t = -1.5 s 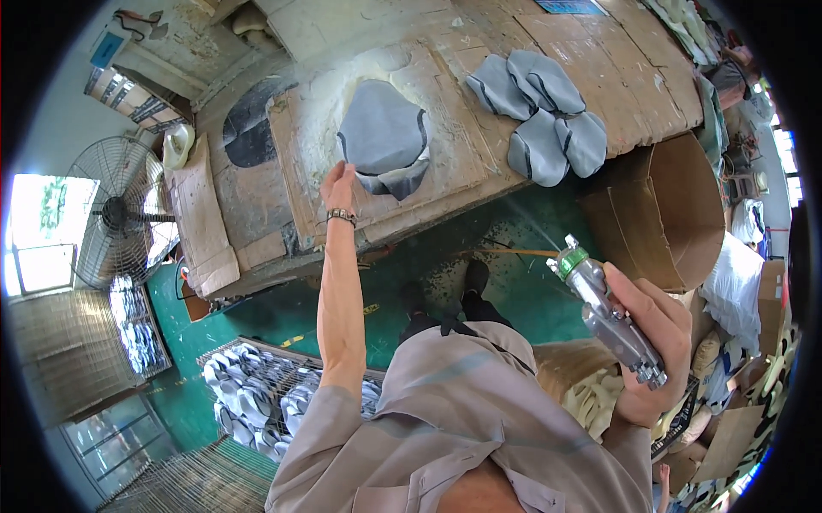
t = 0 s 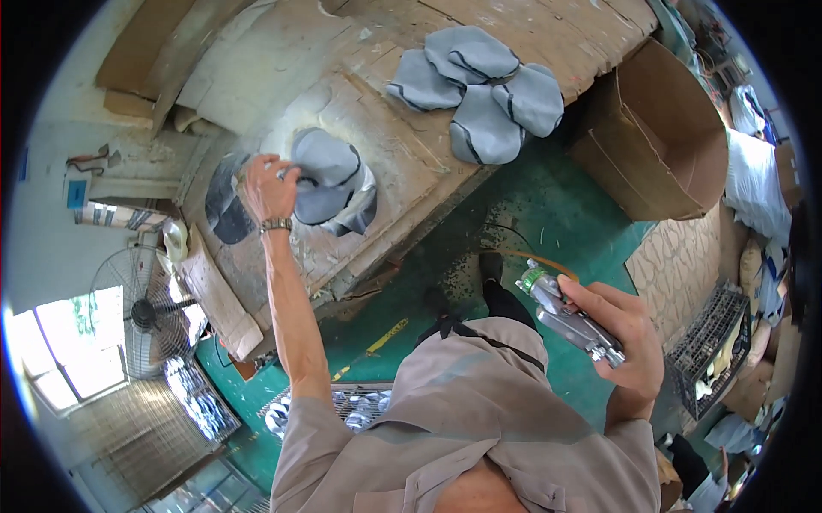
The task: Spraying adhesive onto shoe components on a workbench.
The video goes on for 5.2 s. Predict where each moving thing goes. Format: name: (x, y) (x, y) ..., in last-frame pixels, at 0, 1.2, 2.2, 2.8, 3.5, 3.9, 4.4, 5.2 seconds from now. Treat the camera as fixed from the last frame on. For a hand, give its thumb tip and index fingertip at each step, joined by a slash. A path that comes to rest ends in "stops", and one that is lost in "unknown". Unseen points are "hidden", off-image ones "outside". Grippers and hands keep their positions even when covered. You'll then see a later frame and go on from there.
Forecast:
metal spray gun with green collar: (568, 314) (542, 289) (258, 425) (324, 472) (486, 408) (505, 309) (454, 358) (460, 402)
gray fabric piece with black trim: (324, 159) (449, 137) stops
left hand: (294, 173)/(286, 165) (399, 297)/(396, 289) (394, 343)/(394, 338) (364, 309)/(364, 304) (387, 331)/(389, 331) (388, 352)/(390, 348) (391, 331)/(392, 328) (367, 309)/(365, 303)
right hand: (584, 345)/(569, 278) (554, 340)/(543, 239) (275, 439)/(230, 393) (347, 486)/(298, 452) (478, 462)/(506, 361) (527, 350)/(502, 264) (476, 385)/(432, 307) (479, 415)/(435, 371)

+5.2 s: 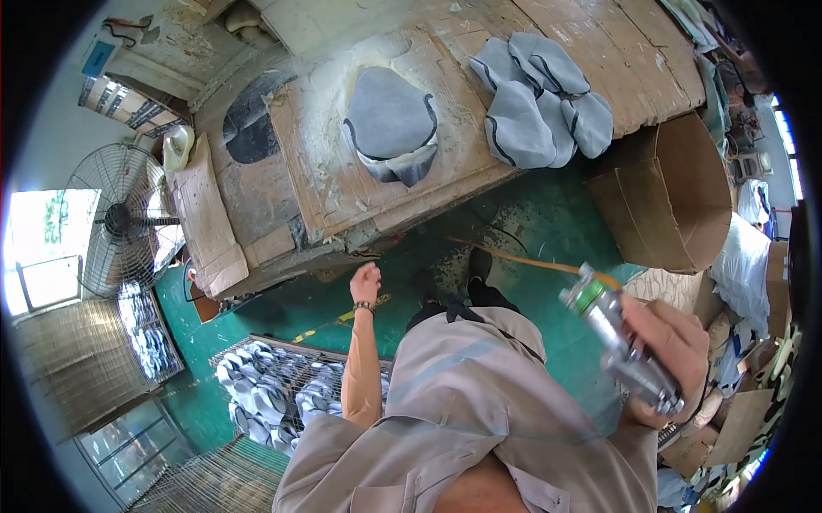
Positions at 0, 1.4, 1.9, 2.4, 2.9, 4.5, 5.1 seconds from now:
metal spray gun with green collar: (622, 340) (534, 269) (429, 259) (502, 298) (571, 339) (630, 325) (645, 259)
gray fabric piece with black trim: (389, 114) (317, 84) (234, 117) (254, 144) stops
left hand: (376, 269)/(374, 264) (265, 91)/(261, 83) (225, 148)/(217, 140) (258, 222)/(244, 218) (376, 337)/(377, 336) (362, 143)/(352, 134) (359, 148)/(350, 139)
right hand: (616, 361)/(627, 299) (547, 293)/(530, 230) (437, 286)/(426, 216) (493, 337)/(518, 248) (574, 356)/(581, 293) (629, 339)/(643, 291) (654, 283)/(654, 219)

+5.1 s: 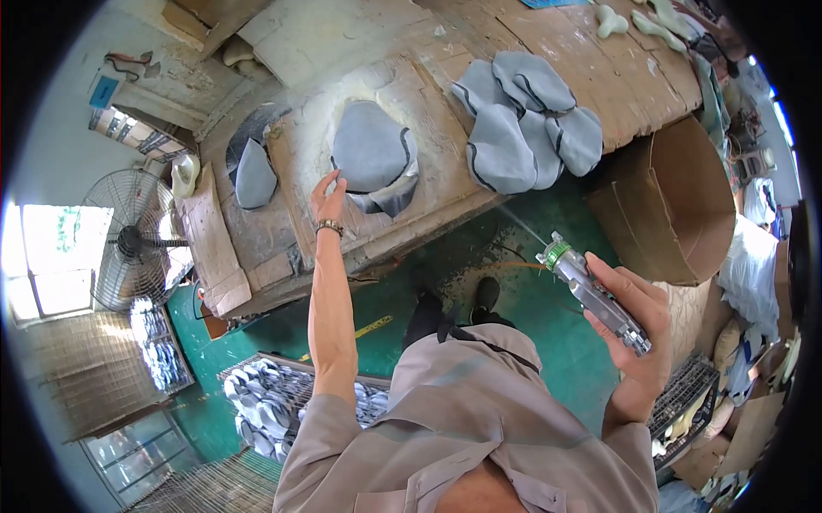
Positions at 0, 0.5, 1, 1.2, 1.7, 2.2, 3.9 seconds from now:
metal spray gun with green collar: (592, 292) (527, 287) (547, 293) (553, 322) (582, 321) (588, 315) (491, 358)
gray fabric piece with black trim: (370, 146) (370, 146) (370, 146) (370, 146) (370, 146) (363, 144) (225, 242)
left hand: (345, 182)/(337, 173) (348, 276)/(343, 272) (358, 283)/(355, 278) (351, 270)/(349, 264) (326, 210)/(317, 202) (342, 174)/(335, 167) (372, 351)/(369, 343)
right hand: (606, 316)/(599, 251) (541, 308)/(520, 244) (558, 332)/(547, 253) (565, 357)/(547, 283) (582, 354)/(579, 282) (587, 335)/(586, 276) (508, 378)/(501, 315)

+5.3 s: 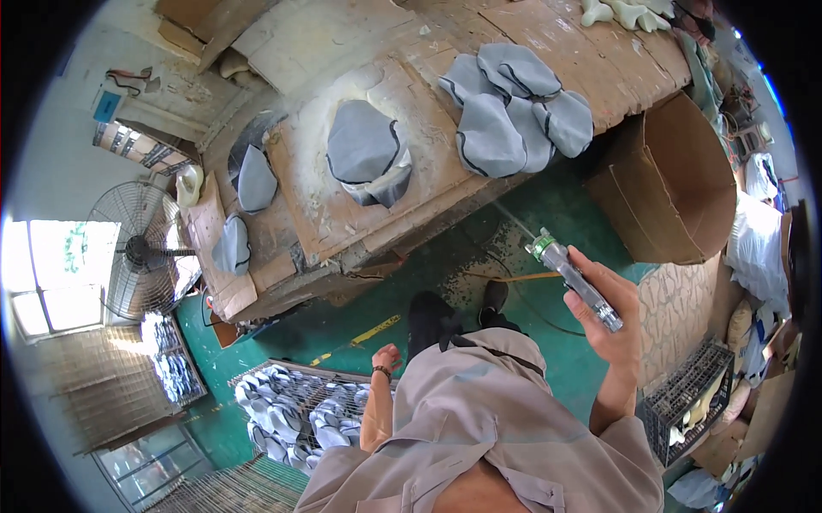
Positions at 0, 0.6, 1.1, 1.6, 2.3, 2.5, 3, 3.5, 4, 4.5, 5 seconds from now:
metal spray gun with green collar: (573, 280) (485, 236) (444, 187) (405, 201) (424, 218) (455, 248) (510, 249) (349, 324) (353, 371) (522, 310) (560, 216)
gray fabric piece with black trim: (361, 141) (361, 141) (356, 138) (279, 140) (277, 248) stops
left hand: (395, 346)/(395, 341) (372, 275)/(371, 272) (346, 173)/(341, 163) (252, 160)/(245, 152) (275, 278)/(261, 272) (299, 282)/(289, 275) (395, 347)/(395, 343) (377, 317)/(378, 311) (387, 318)/(388, 314) (342, 171)/(328, 165) (337, 178)/(328, 172)
right hand: (572, 301)/(573, 248) (529, 271)/(473, 192) (449, 208)/(439, 148) (405, 217)/(398, 173) (438, 237)/(414, 174) (462, 271)/(450, 208) (517, 267)/(507, 209) (381, 350)/(326, 286) (372, 392)/(339, 334) (516, 325)/(527, 281) (559, 236)/(557, 185)

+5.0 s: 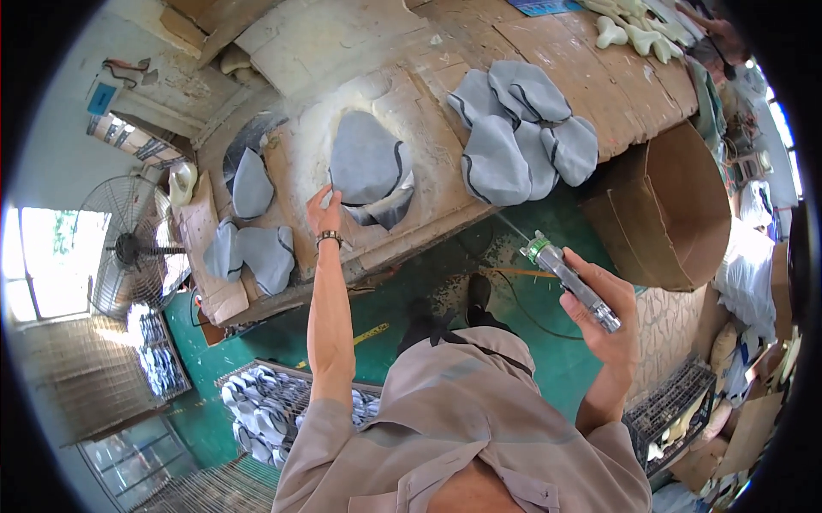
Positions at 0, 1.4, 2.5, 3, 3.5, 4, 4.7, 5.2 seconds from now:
metal spray gun with green collar: (569, 281) (466, 277) (389, 267) (462, 335) (499, 348) (322, 370) (338, 419) (499, 372)
gray fabric piece with black trim: (365, 158) (290, 158) (229, 305) (230, 303) stops
left hand: (337, 194)/(328, 186) (250, 171)/(245, 169) (243, 315)/(241, 319) (234, 309)/(236, 300) (247, 310)/(249, 306) (370, 342)/(371, 341) (350, 335)/(351, 330) (342, 223)/(333, 216)
right hand: (565, 298)/(571, 251) (454, 295)/(460, 248) (389, 285)/(386, 232) (461, 362)/(459, 303) (505, 368)/(497, 311) (346, 396)/(305, 339) (359, 437)/(322, 393) (491, 385)/(504, 351)

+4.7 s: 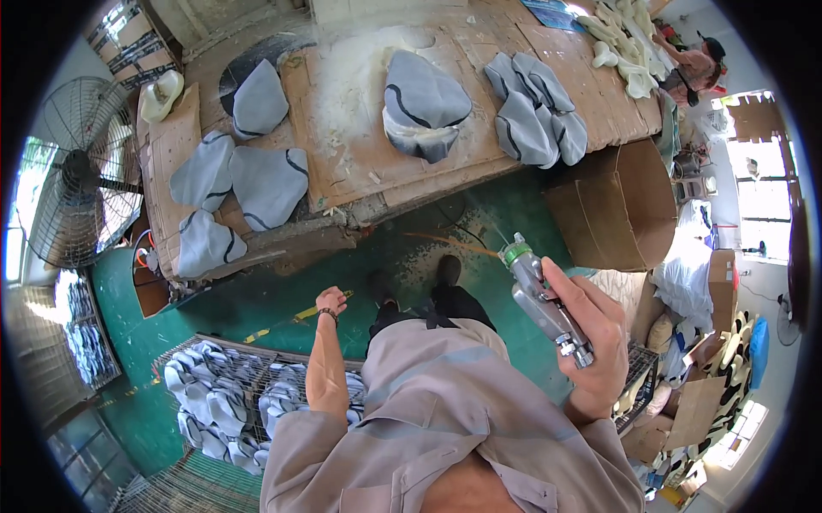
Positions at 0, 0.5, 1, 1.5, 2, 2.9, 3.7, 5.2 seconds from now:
metal spray gun with green collar: (546, 301) (608, 265) (640, 225) (647, 199) (627, 184) (597, 152) (578, 128) (546, 211)
gray fabric piece with black trim: (426, 91) (426, 91) (426, 91) (426, 91) (433, 82) (361, 31) (204, 125) (200, 131)
left hand: (338, 291)/(338, 286) (387, 148)/(374, 140) (374, 122)/(363, 114) (393, 117)/(384, 101) (406, 111)/(407, 104) (324, 46)/(319, 40) (188, 165)/(168, 171) (344, 302)/(342, 298)
right hand: (557, 325)/(552, 258) (603, 277)/(610, 247) (634, 243)/(643, 207) (642, 215)/(648, 177) (624, 197)/(624, 162) (591, 160)/(586, 131) (575, 146)/(568, 107) (561, 241)/(549, 161)

